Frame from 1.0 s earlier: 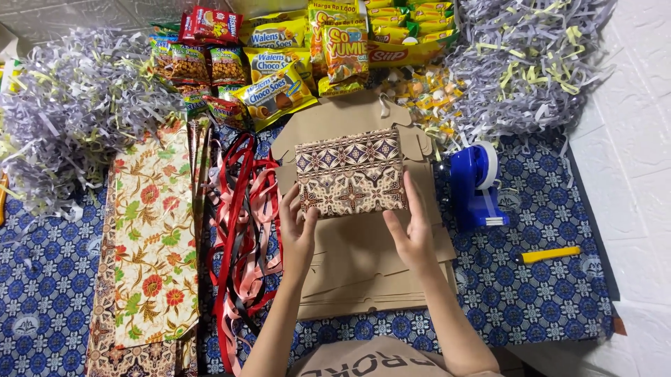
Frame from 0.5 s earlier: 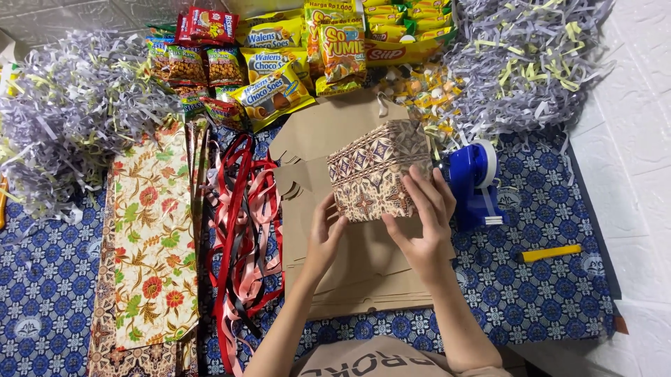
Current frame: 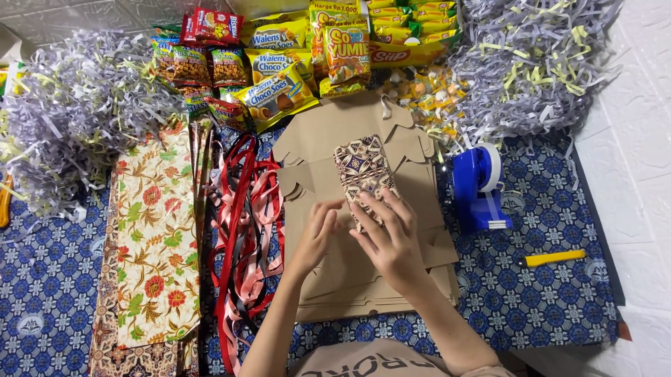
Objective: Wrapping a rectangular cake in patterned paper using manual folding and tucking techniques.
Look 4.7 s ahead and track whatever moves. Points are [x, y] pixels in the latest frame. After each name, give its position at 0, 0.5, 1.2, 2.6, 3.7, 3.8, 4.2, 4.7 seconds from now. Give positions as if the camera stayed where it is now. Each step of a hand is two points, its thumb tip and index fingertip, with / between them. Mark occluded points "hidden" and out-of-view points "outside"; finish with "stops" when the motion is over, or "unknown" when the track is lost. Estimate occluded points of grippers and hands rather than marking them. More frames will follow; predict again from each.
box wrapped in brown batik paper: [365, 178] [344, 189] [329, 197] [358, 186] [359, 185] [358, 186] stops
left hand: [332, 212]/[342, 202] [331, 191]/[305, 153] [295, 202]/[272, 175] [349, 183]/[345, 155] [330, 188]/[313, 154] [331, 188]/[296, 164] [323, 192]/[302, 172] [318, 191]/[297, 170]
right hand: [349, 226]/[351, 206] [333, 252]/[334, 231] [362, 216]/[378, 189] [355, 180]/[351, 156] [396, 183]/[406, 160] [397, 185]/[407, 162] [395, 184]/[404, 161] [394, 190]/[406, 158]

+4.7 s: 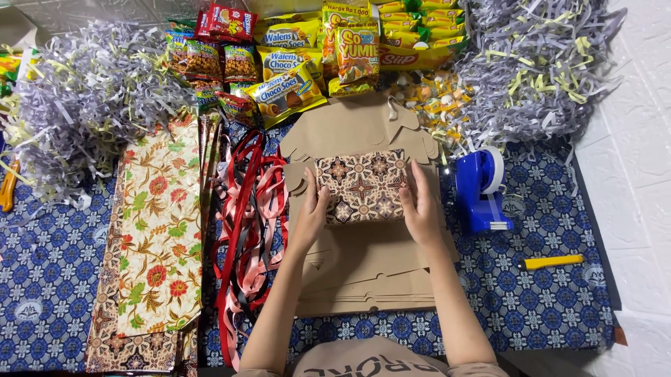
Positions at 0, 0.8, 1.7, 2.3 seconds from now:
box wrapped in brown batik paper: [362, 187] [364, 190] [361, 171] [349, 169]
left hand: [326, 187]/[305, 166] [348, 229]/[331, 185] [323, 176]/[308, 153] [326, 191]/[309, 171]
right hand: [401, 188]/[414, 158] [393, 223]/[395, 187] [362, 244]/[376, 210] [374, 200]/[389, 176]

